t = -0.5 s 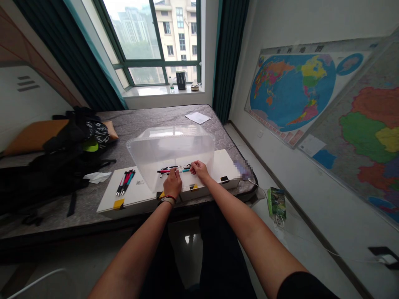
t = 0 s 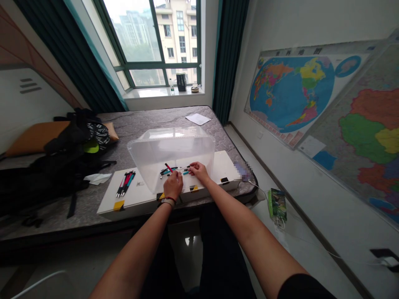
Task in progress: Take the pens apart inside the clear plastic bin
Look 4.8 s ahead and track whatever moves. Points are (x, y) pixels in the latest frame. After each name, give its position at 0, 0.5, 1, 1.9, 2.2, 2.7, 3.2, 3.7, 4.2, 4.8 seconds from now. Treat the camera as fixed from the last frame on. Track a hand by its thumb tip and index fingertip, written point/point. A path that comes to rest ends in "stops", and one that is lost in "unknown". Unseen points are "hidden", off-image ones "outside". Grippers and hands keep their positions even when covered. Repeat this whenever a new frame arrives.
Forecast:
pink and black pen: (170, 169) (174, 168) (173, 167) (170, 169) (171, 168) (170, 168) (159, 172) (164, 170) (166, 171) (167, 172)
left hand: (180, 173)/(180, 175) (183, 175)/(181, 176) (182, 175)/(181, 176) (179, 173)/(178, 175) (179, 173)/(178, 174) (179, 173)/(178, 174) (163, 169)/(169, 172) (167, 173)/(171, 176) (168, 174)/(171, 180) (168, 175)/(172, 180)
right hand: (190, 167)/(191, 165) (187, 170)/(188, 173) (186, 173)/(184, 174) (193, 190)/(192, 190) (192, 184)/(192, 185) (188, 176)/(187, 176) (186, 177)/(187, 177) (178, 179)/(180, 178) (182, 175)/(182, 176) (184, 175)/(184, 175)

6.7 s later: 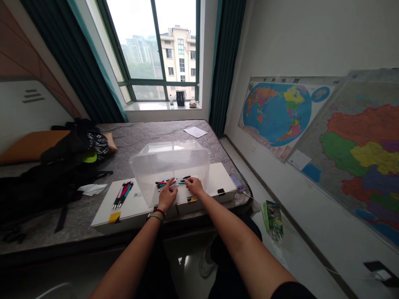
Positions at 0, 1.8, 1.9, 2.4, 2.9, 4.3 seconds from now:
black pen: (118, 195) hidden (122, 192) (101, 177) (181, 182) (180, 183)

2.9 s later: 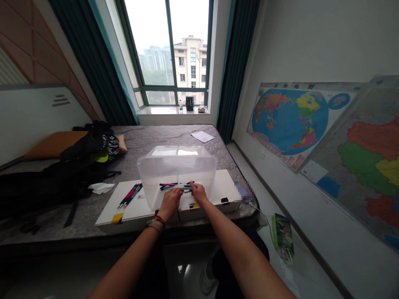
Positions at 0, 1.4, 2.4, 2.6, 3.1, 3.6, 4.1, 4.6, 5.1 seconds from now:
left hand: (182, 193)/(185, 192) (178, 190)/(179, 188) (178, 191)/(178, 188) (179, 191)/(178, 188) (179, 191)/(177, 190) stops

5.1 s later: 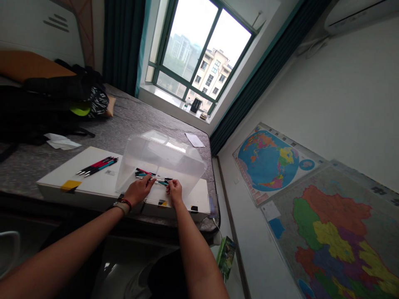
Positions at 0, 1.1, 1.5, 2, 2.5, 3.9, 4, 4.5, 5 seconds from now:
black pen: (161, 180) (153, 182) (154, 184) (151, 183) (158, 180) (158, 184) stops
left hand: (155, 180)/(152, 181) (155, 181)/(154, 177) (156, 185)/(157, 178) (150, 183)/(153, 179) (154, 185)/(156, 178) (158, 188)/(158, 183) stops
right hand: (171, 181)/(170, 183) (160, 185)/(160, 185) (159, 185)/(159, 185) (159, 186)/(160, 187) (172, 178)/(166, 187) (166, 180)/(164, 191) stops

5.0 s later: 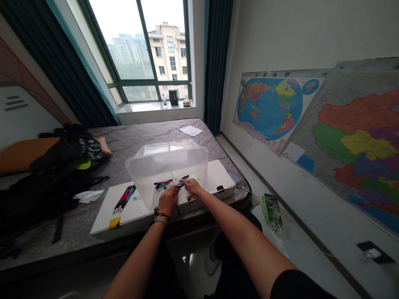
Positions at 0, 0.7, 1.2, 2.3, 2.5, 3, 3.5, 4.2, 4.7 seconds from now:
right hand: (181, 180)/(185, 189) (182, 179)/(186, 189) (182, 179)/(186, 188) (183, 179)/(186, 186) (184, 178)/(186, 184) (187, 175)/(188, 179) (180, 183)/(184, 190) stops

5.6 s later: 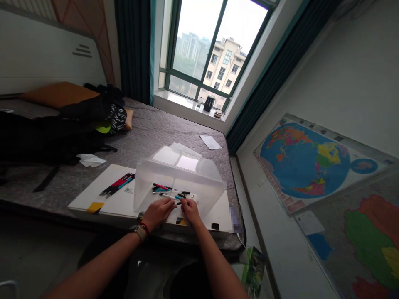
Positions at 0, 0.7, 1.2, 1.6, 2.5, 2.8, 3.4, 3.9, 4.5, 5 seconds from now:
right hand: (182, 198)/(182, 209) (182, 199)/(181, 209) (180, 201)/(180, 202) (181, 199)/(183, 208) (181, 199)/(182, 203) (180, 202)/(181, 202) (180, 201)/(181, 201) (182, 201)/(182, 197) (189, 196)/(189, 195) (188, 196)/(189, 195)

